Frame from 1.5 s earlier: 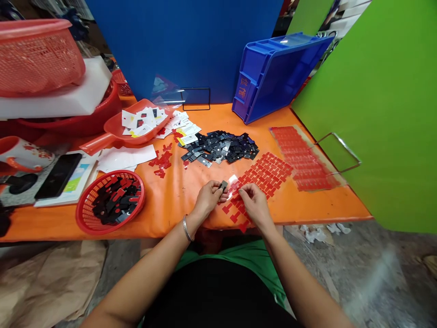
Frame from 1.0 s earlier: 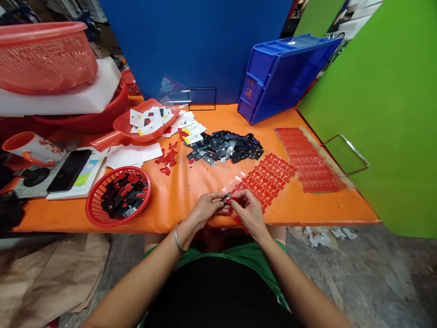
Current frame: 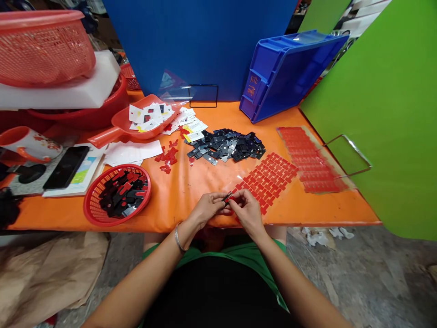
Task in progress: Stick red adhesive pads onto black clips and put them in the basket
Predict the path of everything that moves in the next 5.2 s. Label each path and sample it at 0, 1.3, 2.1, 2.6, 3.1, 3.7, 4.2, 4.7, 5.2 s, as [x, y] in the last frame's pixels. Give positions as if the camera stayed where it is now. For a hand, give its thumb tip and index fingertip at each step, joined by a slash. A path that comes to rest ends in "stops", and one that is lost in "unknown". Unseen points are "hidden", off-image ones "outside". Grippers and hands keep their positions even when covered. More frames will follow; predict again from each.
black clip: [227, 197] [226, 196] [227, 197] [228, 197] [226, 197] [227, 196] [229, 195] [136, 169] hidden
red adhesive pad: [230, 198] [230, 199] [230, 197] [230, 195] [229, 195] [230, 195] [231, 193] [138, 166] hidden
left hand: [230, 203]/[232, 197] [232, 202]/[232, 198] [231, 201]/[231, 197] [232, 201]/[231, 197] [231, 201]/[230, 196] [230, 201]/[230, 195] [232, 198]/[230, 196] [139, 171]/[138, 165] [131, 180]/[136, 174]
right hand: [230, 199]/[233, 199] [229, 199]/[233, 199] [234, 196]/[234, 197] [233, 195]/[233, 196] [233, 196]/[233, 192] [232, 191]/[232, 198] [240, 186]/[234, 196] [237, 187]/[231, 196] [223, 187]/[224, 191]

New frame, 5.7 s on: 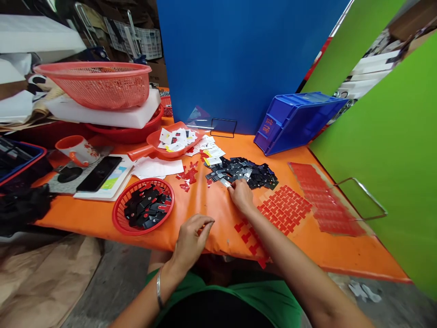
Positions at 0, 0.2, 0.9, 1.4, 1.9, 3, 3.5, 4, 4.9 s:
black clip: [226, 183] [224, 186] [219, 216] [217, 219] [217, 212] [253, 217] [253, 217] [254, 229] [250, 231]
red adhesive pad: hidden hidden hidden hidden hidden hidden [266, 233] [260, 235] [252, 236]
left hand: [213, 223]/[218, 222] [210, 218]/[213, 217] [217, 217]/[218, 215] [215, 220]/[216, 219] [217, 215]/[216, 213] [253, 219]/[251, 219] [252, 219]/[251, 219] [254, 234]/[254, 227] [249, 240]/[251, 232]
right hand: [231, 186]/[231, 187] [230, 190]/[230, 190] [239, 222]/[232, 216] [228, 227]/[220, 216] [269, 235]/[267, 237] [266, 232]/[262, 231] [269, 233]/[267, 235] [263, 232]/[267, 234] [253, 235]/[256, 236]

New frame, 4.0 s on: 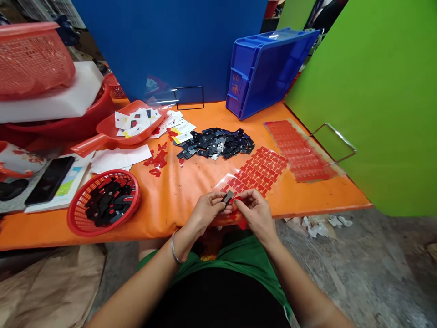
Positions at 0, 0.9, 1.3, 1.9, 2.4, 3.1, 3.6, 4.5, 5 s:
black clip: hidden hidden hidden hidden hidden hidden hidden [180, 154] [180, 167]
left hand: [229, 202]/[229, 195] [226, 208]/[228, 201] [225, 208]/[227, 201] [226, 204]/[228, 200] [226, 205]/[226, 201] [226, 205]/[227, 201] [228, 201]/[228, 198] [168, 158]/[168, 161] unknown
right hand: [235, 198]/[241, 199] [228, 203]/[232, 203] [228, 203]/[231, 203] [230, 202]/[231, 201] [232, 198]/[232, 201] [228, 198]/[231, 197] [237, 191]/[233, 200] [233, 195]/[232, 204] [233, 196]/[232, 203]

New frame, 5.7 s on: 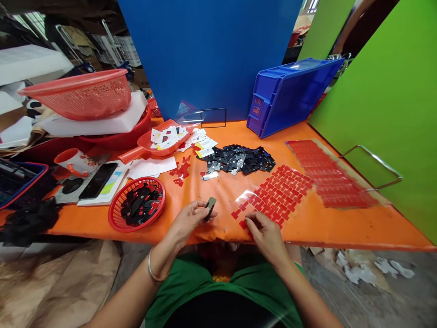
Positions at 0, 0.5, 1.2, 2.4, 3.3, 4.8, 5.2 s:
black clip: [210, 207] [227, 219] [262, 215] [260, 218] [248, 219] stops
red adhesive pad: hidden hidden [278, 226] [272, 226] [250, 223] stops
left hand: [213, 208]/[210, 207] [229, 219]/[228, 218] [263, 217]/[261, 217] [262, 225]/[263, 218] [249, 229]/[254, 221] [253, 223]/[253, 221] [254, 223]/[252, 221]
right hand: [247, 218]/[246, 220] [289, 217]/[287, 218] [281, 225]/[280, 226] [277, 225]/[282, 226] [251, 221]/[255, 222] [256, 218]/[256, 219] [254, 217]/[255, 219]

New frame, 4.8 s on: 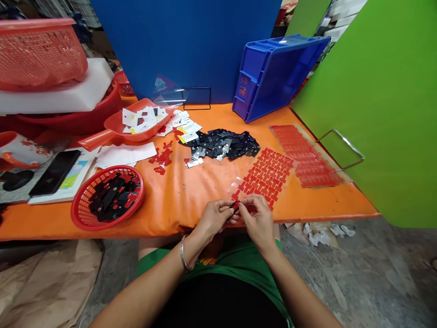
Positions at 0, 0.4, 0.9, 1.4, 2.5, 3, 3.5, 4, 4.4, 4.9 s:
black clip: [195, 163] [195, 163] [195, 163] [195, 163] [195, 163] [196, 162] [203, 192] [232, 204] [230, 202] [238, 182]
left hand: [239, 208]/[239, 206] [240, 208]/[239, 206] [240, 208]/[239, 207] [236, 209]/[239, 207] [172, 172]/[174, 173] [196, 163]/[195, 162] [210, 189]/[204, 188] [237, 203]/[235, 201] [232, 202]/[231, 201] [240, 182]/[240, 180]
right hand: [242, 203]/[242, 204] [240, 202]/[241, 204] [238, 203]/[250, 190] [238, 197]/[239, 208] [238, 197]/[238, 206] [239, 199]/[238, 206] [251, 212]/[246, 213] [275, 202]/[271, 204] [257, 188]/[254, 190] [252, 185]/[251, 185]

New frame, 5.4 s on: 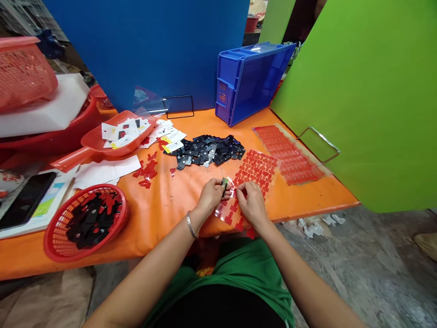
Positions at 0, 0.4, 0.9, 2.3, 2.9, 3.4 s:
black clip: [224, 186] [223, 187] [220, 203] stops
red adhesive pad: [235, 189] [237, 190] [222, 207] stops
left hand: [226, 185]/[225, 184] [226, 193]/[227, 187] [222, 213]/[225, 205] [224, 211]/[225, 205] [225, 211]/[226, 205] [225, 207]/[227, 205]
right hand: [240, 189]/[239, 192] [241, 190]/[246, 189] [225, 205]/[229, 205] [223, 206]/[226, 205] [223, 206]/[226, 206] [226, 203]/[227, 204]

